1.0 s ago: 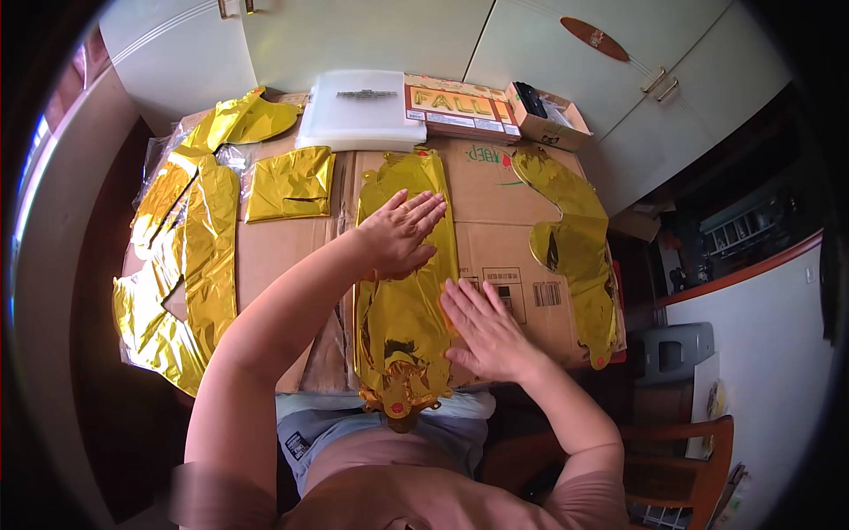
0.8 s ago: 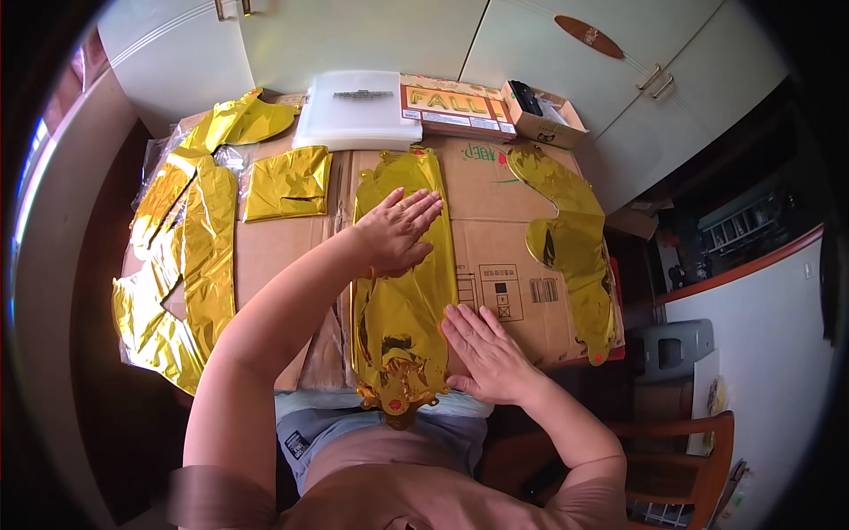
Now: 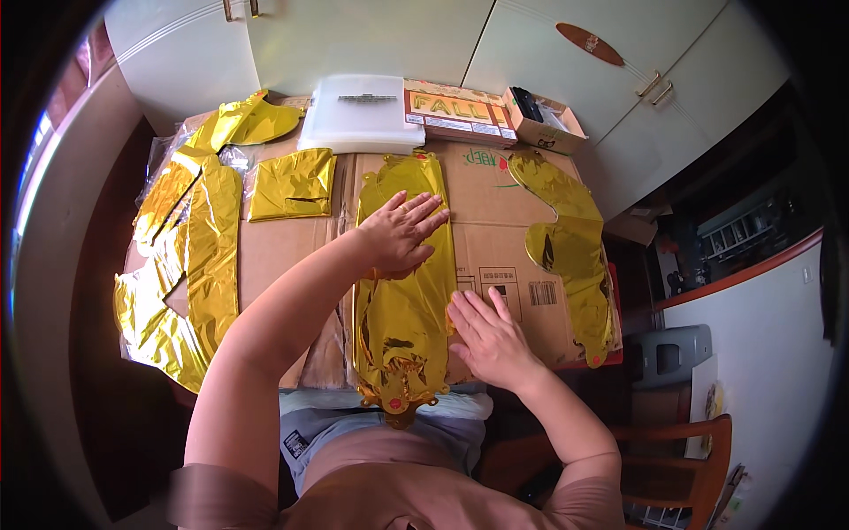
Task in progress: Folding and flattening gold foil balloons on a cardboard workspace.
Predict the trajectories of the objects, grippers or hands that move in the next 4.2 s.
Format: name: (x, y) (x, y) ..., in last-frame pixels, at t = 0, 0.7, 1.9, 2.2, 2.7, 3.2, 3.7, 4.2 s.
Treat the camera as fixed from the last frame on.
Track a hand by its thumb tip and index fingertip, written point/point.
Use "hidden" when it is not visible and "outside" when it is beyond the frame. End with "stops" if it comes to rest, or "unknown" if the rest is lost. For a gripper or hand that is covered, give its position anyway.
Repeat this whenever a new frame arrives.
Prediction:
left hand: (427, 249)/(443, 209) (447, 259)/(448, 218) (450, 205)/(443, 168) (450, 204)/(443, 168) (447, 191)/(440, 155) (447, 252)/(439, 204) stops
right hand: (456, 348)/(453, 306) (452, 347)/(455, 313) (454, 350)/(454, 314) (454, 351)/(454, 314) (463, 326)/(459, 305) (441, 193)/(439, 171) (437, 190)/(436, 165) (449, 188)/(447, 182)

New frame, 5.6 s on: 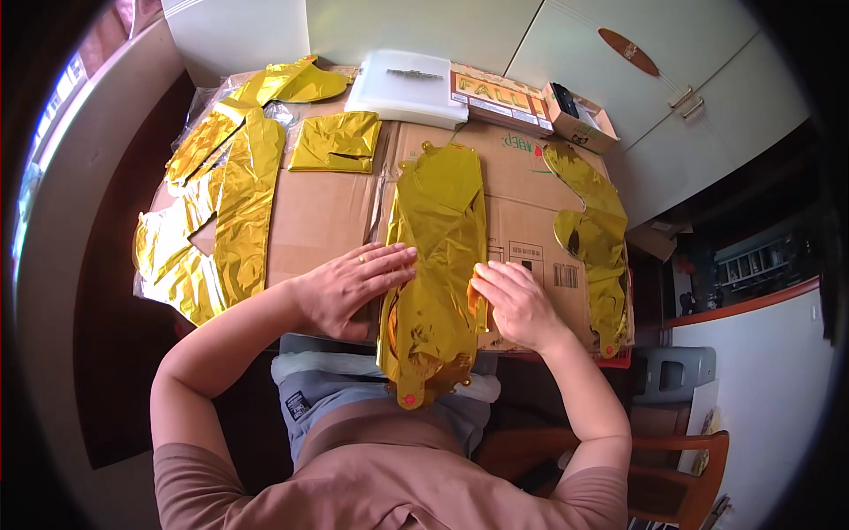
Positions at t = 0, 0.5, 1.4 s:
left hand: (370, 327)/(416, 266) (370, 342)/(401, 315) (390, 335)/(398, 321)
right hand: (498, 300)/(478, 279) (509, 334)/(498, 316) (475, 344)/(466, 314)

